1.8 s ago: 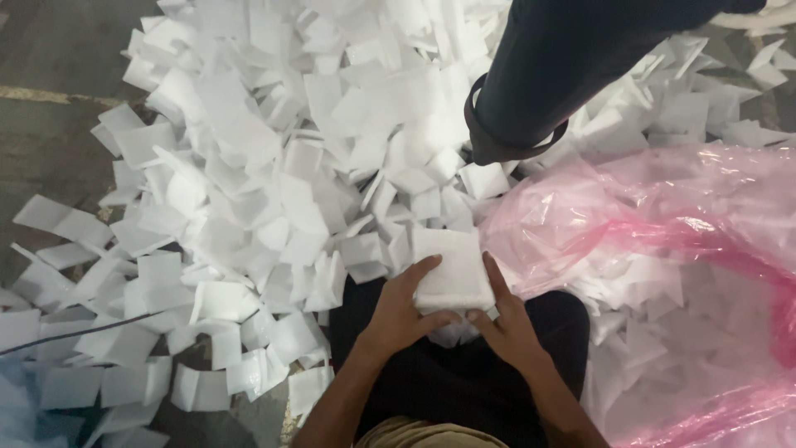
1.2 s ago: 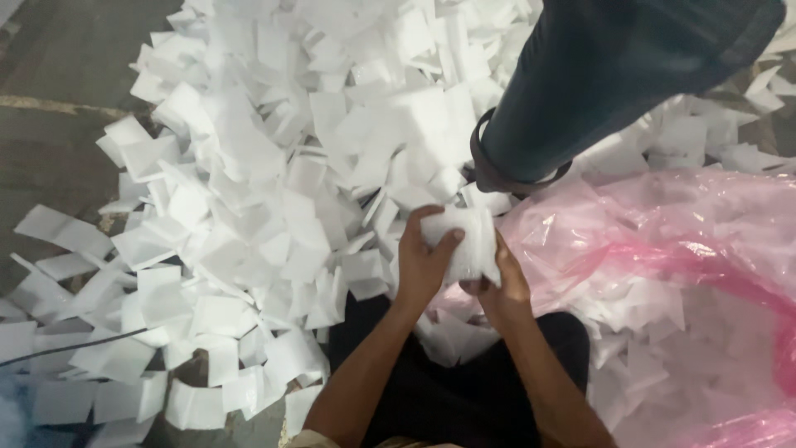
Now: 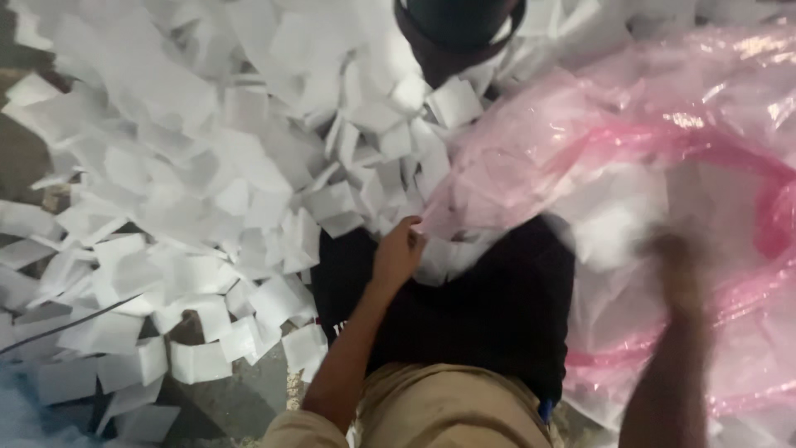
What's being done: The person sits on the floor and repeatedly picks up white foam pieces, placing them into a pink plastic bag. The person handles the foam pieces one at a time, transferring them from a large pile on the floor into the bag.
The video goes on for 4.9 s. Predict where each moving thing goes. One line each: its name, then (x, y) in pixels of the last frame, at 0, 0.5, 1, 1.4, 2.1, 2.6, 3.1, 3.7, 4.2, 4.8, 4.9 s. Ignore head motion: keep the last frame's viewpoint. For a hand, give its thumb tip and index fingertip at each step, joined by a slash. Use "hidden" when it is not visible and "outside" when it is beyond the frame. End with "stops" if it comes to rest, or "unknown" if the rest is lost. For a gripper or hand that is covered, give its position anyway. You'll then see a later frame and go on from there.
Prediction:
folded white foam piece: hidden hidden (418, 250) (423, 248) (381, 239) (395, 215) (400, 171) (384, 211) (396, 162) (403, 187) (411, 211)
triangular white foam piece: hidden hidden hidden (617, 228) (413, 214) (425, 190) hidden hidden hidden hidden hidden
left hand: (425, 238)/(419, 220) (391, 198)/(372, 170) (410, 255)/(406, 227) (413, 256)/(407, 233) (392, 257)/(365, 214) (385, 212)/(367, 176) (388, 152)/(369, 117) (390, 252)/(357, 188) (386, 152)/(363, 118) (403, 182)/(379, 151) (410, 204)/(384, 173)
right hand: (597, 260)/(609, 237) (632, 281)/(656, 269) (602, 248)/(614, 242) (620, 246)/(640, 217) (420, 242)/(425, 200) (447, 205)/(428, 195) (445, 149)/(427, 150) (413, 246)/(426, 193) (440, 164)/(425, 143) (430, 197)/(440, 155) (433, 228)/(451, 187)

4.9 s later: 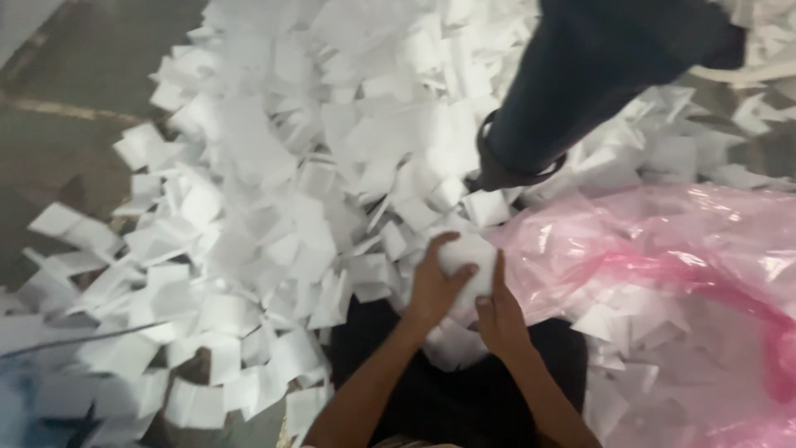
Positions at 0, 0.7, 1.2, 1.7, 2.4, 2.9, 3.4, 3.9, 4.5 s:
folded white foam piece: hidden hidden (443, 261) (467, 291) (445, 276) (447, 244) (433, 270) (442, 247) (452, 200)
triangular white foam piece: hidden hidden (651, 340) (504, 284) (477, 249) hidden hidden hidden hidden
left hand: (476, 265)/(455, 233) (338, 234)/(284, 210) (433, 279)/(416, 245) (453, 299)/(457, 272) (449, 264)/(438, 229) (454, 227)/(438, 191) (440, 306)/(420, 240) (443, 232)/(423, 199) (450, 184)/(430, 160)
right hand: (484, 292)/(503, 256) (784, 375)/(791, 365) (636, 341)/(639, 331) (508, 285)/(513, 262) (495, 263)/(471, 252) (488, 224)/(482, 202) (452, 310)/(475, 262) (477, 257)/(465, 228) (488, 209)/(468, 197)

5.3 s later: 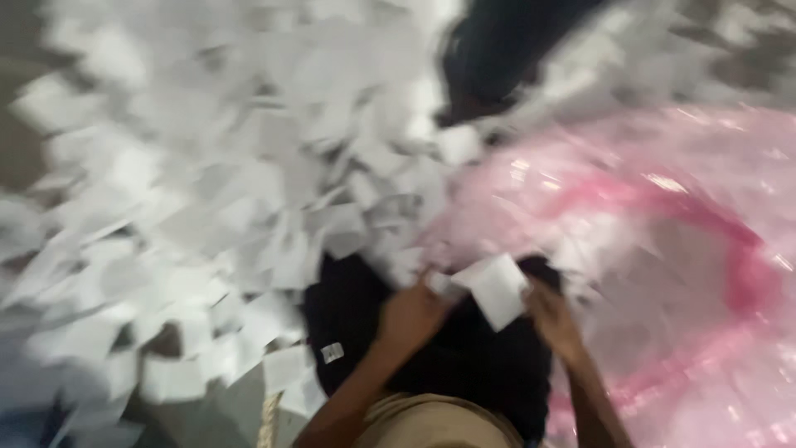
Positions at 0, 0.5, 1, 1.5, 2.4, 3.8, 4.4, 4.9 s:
folded white foam piece: hidden (319, 251) (329, 264) (437, 268) (422, 221) (414, 217) (422, 159) (447, 256)
triangular white foam piece: hidden (589, 244) (584, 249) (497, 268) (451, 192) hidden hidden hidden
left hand: (441, 296)/(427, 263) (348, 276)/(334, 256) (329, 276)/(319, 263) (415, 243)/(412, 233) (418, 211)/(404, 174) (414, 208)/(388, 165) (425, 146)/(395, 110) (444, 268)/(423, 230)
right hand: (545, 294)/(542, 278) (608, 267)/(617, 245) (581, 268)/(592, 253) (510, 269)/(517, 244) (474, 204)/(460, 184) (453, 223)/(443, 195) (468, 159)/(451, 140) (474, 270)/(479, 234)

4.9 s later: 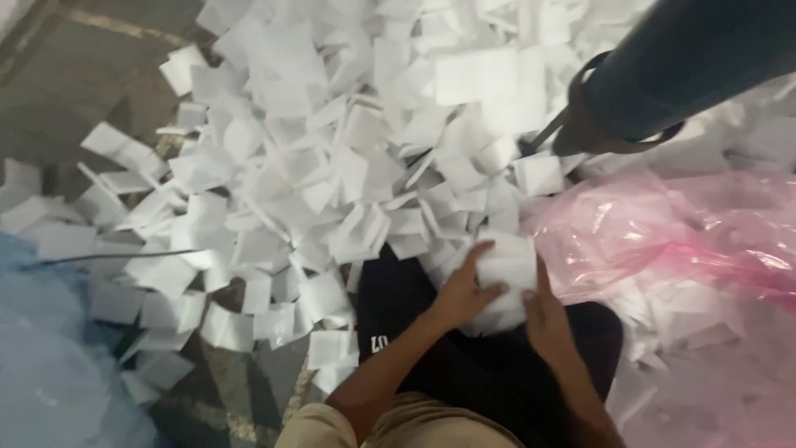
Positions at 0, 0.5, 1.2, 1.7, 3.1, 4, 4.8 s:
folded white foam piece: hidden (364, 214) (425, 223) (509, 290) (486, 206) (481, 258) (498, 185)
triangular white foam piece: hidden hidden (633, 326) (609, 339) (526, 192) hidden hidden
left hand: (504, 288)/(488, 245) (374, 231)/(351, 212) (415, 239)/(396, 207) (503, 294)/(504, 265) (494, 190)/(487, 156) (478, 305)/(470, 231) (503, 166)/(487, 138)
right hand: (529, 297)/(542, 263) outside (631, 344)/(646, 321) (614, 351)/(634, 333) (550, 196)/(527, 172) (491, 298)/(526, 251) (550, 190)/(519, 181)

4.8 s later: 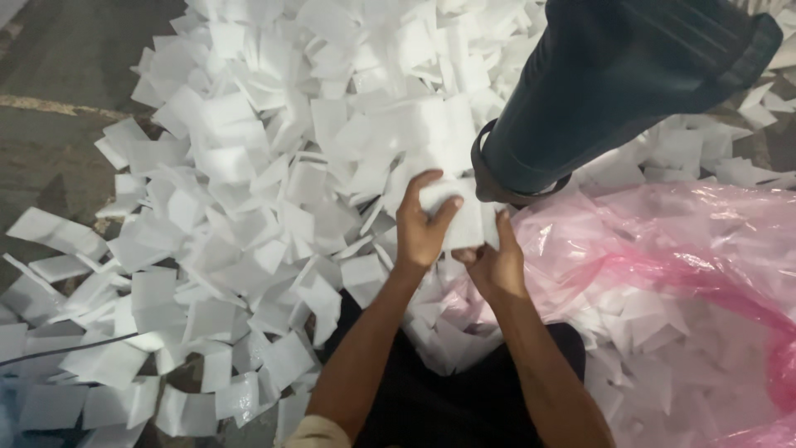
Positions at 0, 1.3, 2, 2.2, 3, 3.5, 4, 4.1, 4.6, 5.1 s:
folded white foam piece: hidden hidden (373, 275) (399, 293) (459, 304) (448, 278) (452, 232) (448, 249) (442, 292) (446, 279)
triangular white foam piece: hidden hidden (593, 312) (633, 325) (490, 292) (479, 258) hidden hidden hidden hidden
left hand: (458, 200)/(439, 175) (350, 297)/(314, 265) (362, 289)/(357, 267) (395, 296)/(386, 284) (461, 317)/(441, 280) (449, 272)/(435, 240) (455, 210)/(438, 181) (453, 236)/(436, 204) (449, 327)/(431, 268) (451, 272)/(426, 232)
right hand: (506, 214)/(477, 208) outside (595, 330)/(606, 318) (638, 351)/(643, 342) (491, 323)/(492, 284) (490, 272)/(471, 251) (499, 212)/(475, 196) (489, 236)/(487, 207) (451, 339)/(483, 279) (481, 283)/(478, 253)

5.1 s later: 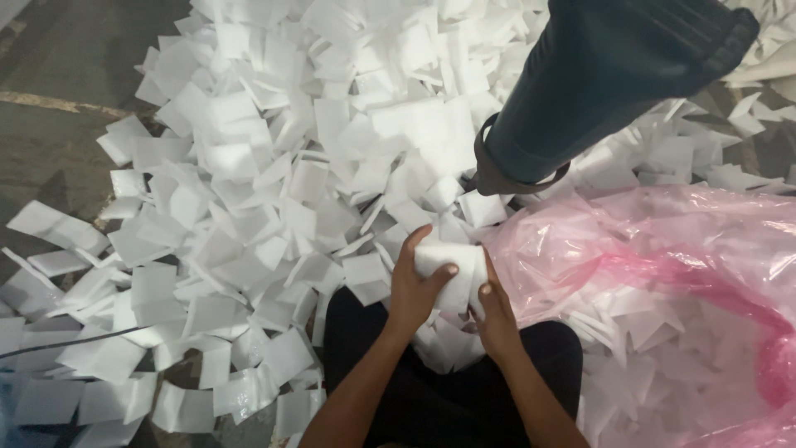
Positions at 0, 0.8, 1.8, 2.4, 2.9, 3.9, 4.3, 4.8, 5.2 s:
folded white foam piece: (449, 276) (457, 245) hidden hidden hidden hidden hidden hidden hidden
folded white foam piece: hidden hidden (319, 255) (441, 354) (471, 325) (440, 273) (438, 225) (436, 298) (439, 310)
triangular white foam piece: hidden hidden hidden (591, 311) (543, 350) (473, 252) hidden hidden hidden
left hand: (455, 268)/(429, 230) (466, 238)/(442, 207) (328, 270)/(309, 250) (430, 365)/(420, 316) (450, 334)/(441, 300) (446, 273)/(430, 233) (446, 215)/(431, 181) (446, 339)/(430, 269) (448, 309)/(422, 258)
right hand: (484, 280)/(479, 251) (495, 260)/(493, 222) (777, 413)/(781, 399) (604, 322)/(619, 302) (561, 359)/(566, 336) (492, 275)/(463, 260) (484, 216)/(469, 200) (451, 337)/(479, 278) (459, 326)/(479, 278)

